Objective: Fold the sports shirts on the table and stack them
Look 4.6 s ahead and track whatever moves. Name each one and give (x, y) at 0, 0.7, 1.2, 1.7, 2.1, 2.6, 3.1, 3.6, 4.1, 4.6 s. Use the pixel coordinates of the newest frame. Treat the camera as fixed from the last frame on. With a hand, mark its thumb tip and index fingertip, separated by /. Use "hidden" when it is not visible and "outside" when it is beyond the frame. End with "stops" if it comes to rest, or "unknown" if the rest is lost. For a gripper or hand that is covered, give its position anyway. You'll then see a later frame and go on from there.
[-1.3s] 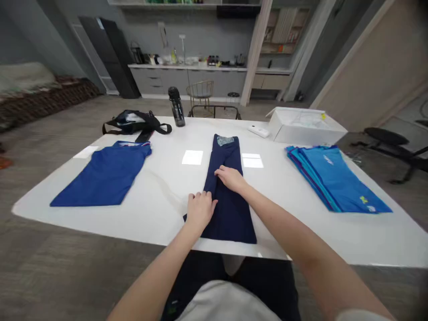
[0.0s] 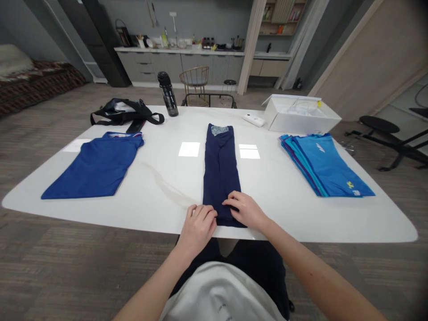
navy sports shirt: (221, 174) (224, 174) (223, 173) (223, 175) (223, 175) (226, 172) (222, 173) (223, 173) (223, 175) (225, 193)
left hand: (212, 218)/(217, 217) (216, 227)/(220, 224) (221, 149)/(220, 147) (224, 138)/(223, 139) (229, 138)/(227, 140) (220, 181)/(224, 179) (198, 218)/(211, 218) (203, 220)/(216, 216) (207, 220)/(215, 223) (207, 240)/(220, 241)
right hand: (231, 207)/(223, 205) (234, 228)/(230, 218) (222, 184)/(226, 188) (226, 189)/(227, 193) (229, 190)/(230, 193) (231, 205)/(228, 207) (245, 221)/(237, 221) (246, 218)/(230, 216) (246, 221)/(235, 223) (248, 243)/(238, 244)

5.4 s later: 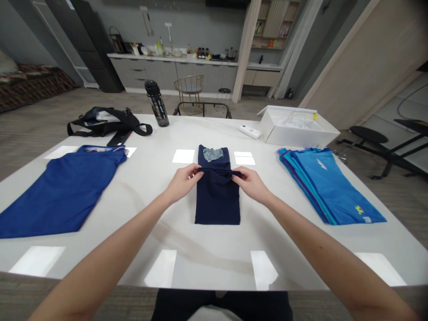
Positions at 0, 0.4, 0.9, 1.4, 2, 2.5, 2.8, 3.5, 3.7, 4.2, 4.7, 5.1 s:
navy sports shirt: (217, 189) (216, 172) (216, 175) (216, 174) (216, 175) (216, 172) (215, 169) (215, 172) stops
left hand: (203, 172)/(203, 172) (204, 141)/(206, 145) (204, 146)/(201, 150) (200, 144)/(199, 142) (212, 154)/(212, 146) (216, 168)/(213, 158) (217, 177)/(219, 166) (223, 198)/(226, 193) (222, 198)/(224, 191) (222, 205)/(221, 189) (210, 202)/(210, 189) (202, 203)/(207, 192)
right hand: (232, 176)/(228, 175) (229, 147)/(227, 150) (224, 150)/(225, 150) (225, 147)/(225, 142) (219, 154)/(222, 148) (219, 165)/(221, 157) (221, 174)/(219, 164) (232, 199)/(232, 199) (235, 200)/(236, 204) (228, 201)/(224, 192) (227, 202)/(225, 191) (222, 210)/(225, 193)

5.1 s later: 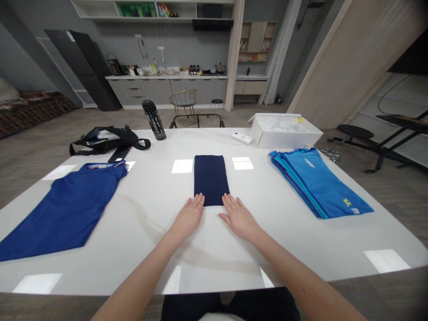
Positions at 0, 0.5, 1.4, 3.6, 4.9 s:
navy sports shirt: (211, 179) (211, 185) (214, 206) (318, 178) (323, 184)
left hand: (201, 209)/(205, 199) (198, 213)/(204, 211) (202, 179)/(197, 179) (299, 151)/(293, 148) (207, 200)/(209, 199)
right hand: (219, 214)/(222, 198) (233, 211)/(226, 211) (219, 177)/(225, 179) (321, 151)/(322, 149) (213, 195)/(208, 194)

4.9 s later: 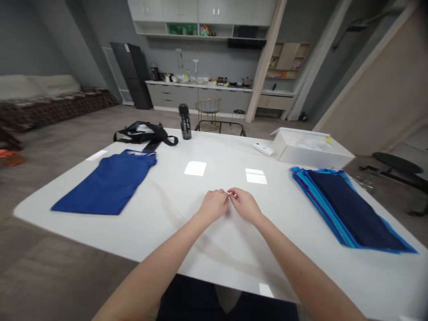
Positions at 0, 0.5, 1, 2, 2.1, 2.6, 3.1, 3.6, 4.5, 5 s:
royal blue polo shirt with striped trim: hidden (109, 180) (131, 182) (231, 199) (230, 203) (232, 193) (236, 211) (231, 216) (225, 214) (227, 215)
left hand: (225, 198)/(227, 199) (134, 190)/(133, 183) (159, 186)/(161, 187) (230, 174)/(226, 169) (224, 174)/(218, 166) (227, 166)/(224, 166) (233, 232)/(233, 232) (228, 181)/(226, 176) (172, 169)/(169, 169) (217, 174)/(213, 169)
right hand: (231, 195)/(227, 194) (148, 187)/(146, 185) (162, 179)/(163, 181) (241, 172)/(246, 170) (240, 169)/(243, 168) (246, 165)/(245, 164) (261, 227)/(258, 228) (243, 177)/(240, 175) (268, 173)/(265, 171) (238, 172)/(239, 168)

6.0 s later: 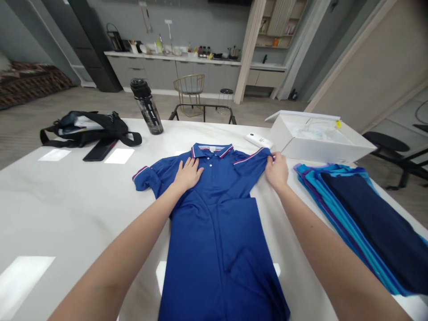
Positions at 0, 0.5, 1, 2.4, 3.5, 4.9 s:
royal blue polo shirt with striped trim: (215, 225) (220, 240) (224, 249) (221, 259) (221, 275) (220, 269)
left hand: (202, 169)/(200, 160) (208, 267)/(212, 239) outside/(222, 313) outside outside (178, 300)/(181, 265)
right hand: (269, 158)/(267, 156) (248, 251)/(246, 238) (253, 300)/(254, 302) outside/(276, 312) outside (278, 316)/(274, 279)

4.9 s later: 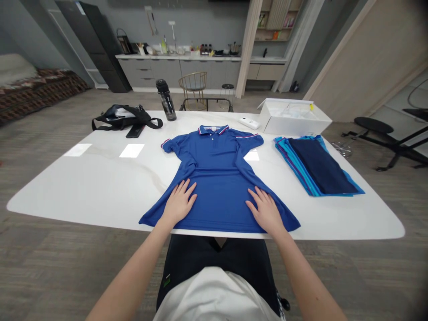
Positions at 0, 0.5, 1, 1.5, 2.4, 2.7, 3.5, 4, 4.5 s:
left hand: (195, 194)/(196, 183) (195, 194)/(191, 181) (194, 194)/(190, 182) (202, 156)/(202, 151) (194, 143)/(189, 139) (202, 139)/(197, 135) (200, 129)/(197, 126) (169, 137)/(162, 139) (168, 137)/(167, 135)
right hand: (248, 201)/(248, 190) (258, 201)/(266, 190) (258, 201)/(266, 190) (233, 152)/(234, 149) (246, 142)/(247, 141) (225, 138)/(228, 135) (219, 128)/(225, 126) (253, 137)/(254, 136) (254, 137)/(255, 136)

